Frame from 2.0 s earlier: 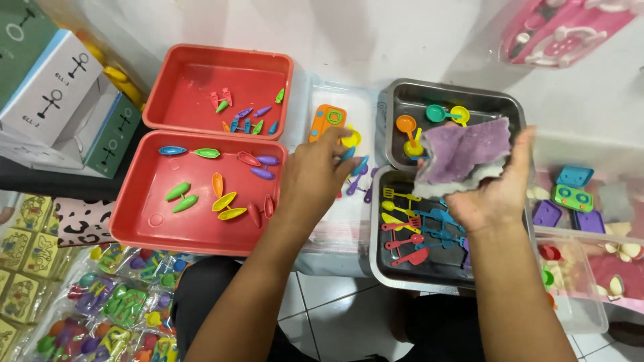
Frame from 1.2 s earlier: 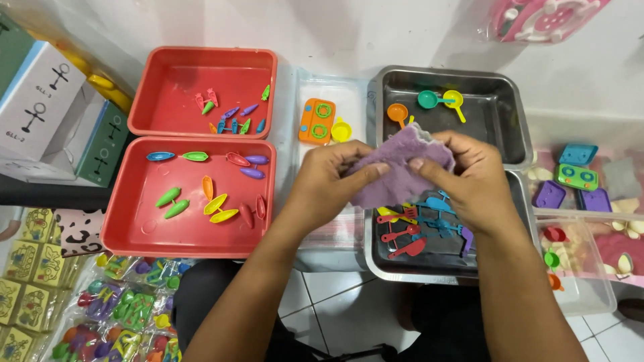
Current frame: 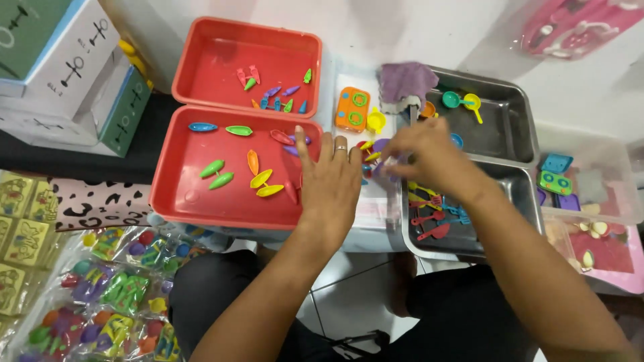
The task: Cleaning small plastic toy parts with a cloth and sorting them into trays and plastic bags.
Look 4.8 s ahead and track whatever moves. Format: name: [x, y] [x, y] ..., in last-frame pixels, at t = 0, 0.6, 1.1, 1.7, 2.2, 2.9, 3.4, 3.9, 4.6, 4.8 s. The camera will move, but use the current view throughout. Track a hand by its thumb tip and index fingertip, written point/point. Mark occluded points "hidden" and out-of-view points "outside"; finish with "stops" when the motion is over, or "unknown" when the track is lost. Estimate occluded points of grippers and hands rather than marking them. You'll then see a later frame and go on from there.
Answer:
clear plastic bag: [372, 196] [372, 196] [365, 193] [362, 192] [366, 180] [371, 198] [420, 161] [438, 195] [390, 173] [376, 155]
red toy pan: [362, 148] [348, 140] [336, 133] [340, 135] hidden hidden [344, 130] stops
small yellow toy piece pair: [370, 152] [352, 137] [353, 132] [383, 138] stops
small blue toy piece pair: [365, 174] hidden hidden hidden hidden hidden hidden [349, 157] stops
left hand: [350, 183]/[350, 158] [341, 163]/[341, 143] [339, 166]/[342, 139] [342, 193]/[352, 140] [363, 154]/[363, 152] [360, 140]/[379, 134] [410, 154]/[415, 141] [429, 181]/[430, 173] [377, 196]/[383, 190] [352, 154]/[357, 144]
right hand: [392, 165]/[390, 155] [365, 168]/[363, 162] [365, 177]/[361, 168] [374, 173]/[372, 170] [364, 154]/[361, 147] [411, 191]/[369, 165] [422, 184]/[439, 145] [447, 185]/[459, 169] [351, 134]/[357, 90] [348, 128]/[358, 79]

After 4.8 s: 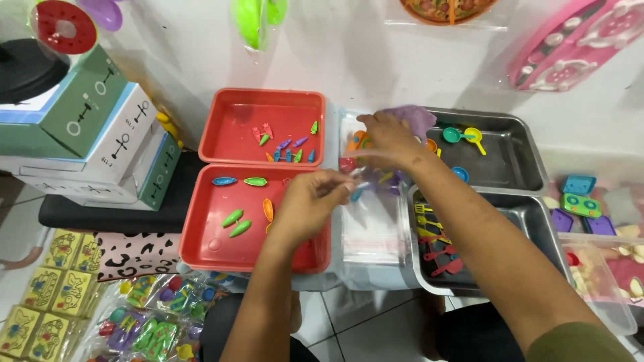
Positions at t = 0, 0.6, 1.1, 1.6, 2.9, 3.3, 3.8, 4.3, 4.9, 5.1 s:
orange toy stove: [357, 143] [449, 116] [426, 241] [426, 224] [455, 172] [443, 177] [435, 173] stops
clear plastic bag: [370, 191] [360, 172] [394, 182] [385, 217] [427, 217] [432, 216] [429, 216] stops
left hand: [353, 190]/[357, 180] [345, 173]/[353, 165] [386, 173]/[389, 152] [370, 175]/[378, 167] [415, 208]/[419, 188] [416, 203]/[418, 187] [410, 199]/[412, 181] [410, 195]/[413, 180] [407, 189]/[417, 179] [415, 191]/[420, 178]
right hand: [353, 164]/[359, 119] [463, 117]/[478, 111] [418, 253]/[417, 243] [420, 230]/[415, 229] [464, 176]/[468, 161] [454, 178]/[462, 154] [446, 175]/[455, 159] stops

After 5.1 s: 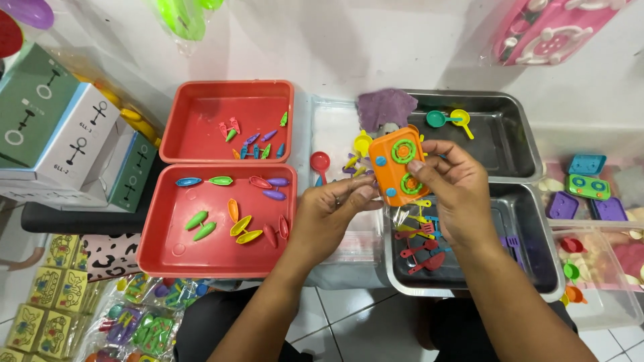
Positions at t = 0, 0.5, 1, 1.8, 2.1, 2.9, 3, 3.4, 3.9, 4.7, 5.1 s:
orange toy stove: [399, 166] [402, 165] [389, 172] [393, 171] [398, 173] [393, 185] [391, 184] [393, 181] [391, 180] [397, 180] [395, 184]
clear plastic bag: [390, 209] [388, 207] [387, 212] [386, 211] [377, 203] [382, 215] [382, 215] [383, 216] [383, 218] [387, 218] [394, 221]
left hand: [372, 190]/[379, 174] [367, 193]/[376, 178] [375, 190]/[380, 175] [370, 187]/[373, 171] [379, 207]/[378, 177] [376, 203]/[378, 183] [370, 200]/[373, 181] [352, 186]/[370, 183] [362, 193]/[377, 182] [363, 197]/[378, 177] [372, 197]/[385, 185]
right hand: [411, 165]/[421, 149] [413, 164]/[424, 147] [400, 171]/[410, 154] [402, 169]/[412, 152] [406, 170]/[416, 150] [400, 183]/[406, 166] [399, 182]/[406, 165] [398, 179]/[404, 160] [399, 180]/[404, 161] [403, 179]/[408, 160] [401, 181]/[404, 165]

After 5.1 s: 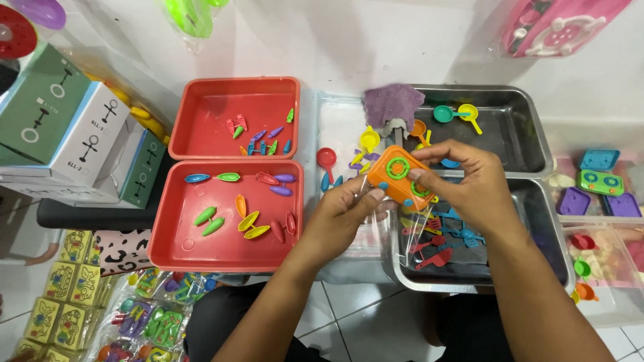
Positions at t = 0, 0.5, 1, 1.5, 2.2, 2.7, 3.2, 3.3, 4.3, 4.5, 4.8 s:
orange toy stove: [401, 179] [397, 189] [396, 200] [389, 205] [386, 204] [372, 212] [379, 197] [377, 195] [379, 203] [365, 195] [362, 214]
clear plastic bag: [401, 216] [400, 213] [396, 209] [393, 196] [389, 193] [379, 187] [397, 155] [410, 151] [400, 148] [398, 142] [392, 144]
left hand: [378, 192]/[391, 179] [388, 200]/[391, 181] [392, 196]/[394, 170] [385, 193]/[382, 162] [378, 190]/[373, 158] [371, 194]/[372, 184] [375, 208]/[379, 181] [378, 205]/[381, 177] [364, 191]/[378, 183] [361, 187]/[374, 174] [359, 185]/[372, 171]
right hand: [407, 175]/[411, 159] [403, 184]/[408, 174] [385, 213]/[381, 179] [389, 209]/[393, 169] [404, 194]/[404, 183] [392, 211]/[392, 190] [413, 192]/[414, 176] [412, 191]/[414, 178] [413, 202]/[410, 172] [407, 208]/[407, 172] [395, 205]/[392, 194]

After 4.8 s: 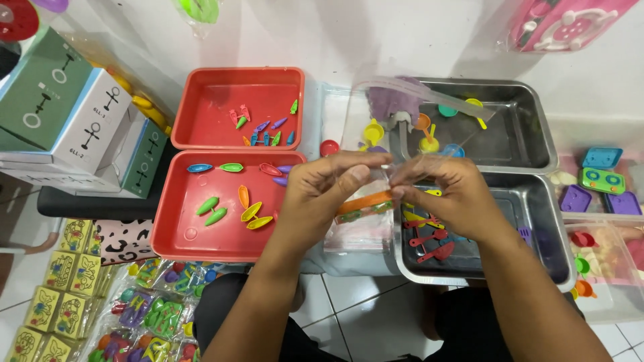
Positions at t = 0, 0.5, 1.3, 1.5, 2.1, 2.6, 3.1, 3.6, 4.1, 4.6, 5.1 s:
orange toy stove: [365, 206] [386, 199] [391, 181] [392, 179] [389, 192] [394, 187] [364, 221] [344, 232] [339, 234] [331, 232] [330, 237]
clear plastic bag: [397, 136] [422, 109] [398, 105] [428, 106] [444, 104] [401, 130] [355, 144] [352, 181] [343, 186] [336, 179] [332, 184]
purple toy utensil set: [375, 151] [375, 151] [375, 151] [375, 151] [375, 151] [375, 151] [375, 151] [375, 151] [375, 151] [361, 144] [347, 137]
left hand: [364, 176]/[377, 162] [377, 186]/[389, 173] [376, 171]/[380, 161] [382, 179]/[386, 171] [381, 181]/[384, 173] [392, 194]/[392, 162] [351, 149]/[357, 129] [344, 164]/[352, 155] [330, 160]/[338, 155] [323, 158]/[332, 155] [317, 151]/[329, 143]
right hand: [399, 197]/[395, 187] [411, 184]/[420, 159] [401, 189]/[400, 174] [405, 184]/[404, 170] [405, 191]/[402, 179] [409, 176]/[408, 171] [382, 217]/[374, 204] [376, 203]/[370, 175] [373, 176]/[364, 165] [373, 169]/[351, 162] [370, 133]/[360, 119]

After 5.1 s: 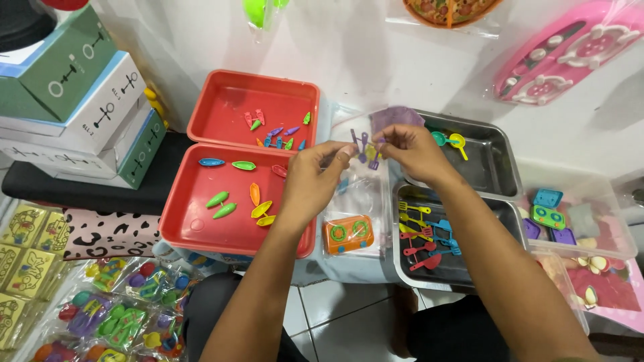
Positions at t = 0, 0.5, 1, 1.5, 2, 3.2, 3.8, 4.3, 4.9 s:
orange toy stove: [348, 234] [350, 235] [356, 231] [376, 227] [384, 225] [394, 226] [391, 228] [392, 228] [400, 230]
clear plastic bag: [354, 186] [357, 185] [363, 178] [388, 193] [401, 193] [422, 199] [423, 198] [421, 194] [441, 181]
purple toy utensil set: [365, 149] [372, 146] [398, 170] [413, 183] [430, 179] [460, 172] [427, 185] [420, 190] [448, 174]
left hand: [346, 155]/[356, 150] [346, 155]/[356, 145] [358, 151]/[370, 147] [403, 187]/[401, 171] [406, 180]/[412, 174] [423, 206]/[428, 194] [420, 207]/[414, 215] [417, 200]/[421, 191] [414, 224]/[423, 216]
right hand: [381, 150]/[373, 137] [391, 151]/[388, 139] [436, 173]/[433, 164] [427, 186]/[433, 155] [456, 182]/[460, 165] [489, 175]/[508, 157] [450, 190]/[462, 169] [454, 190]/[493, 128] [467, 178]/[478, 163]

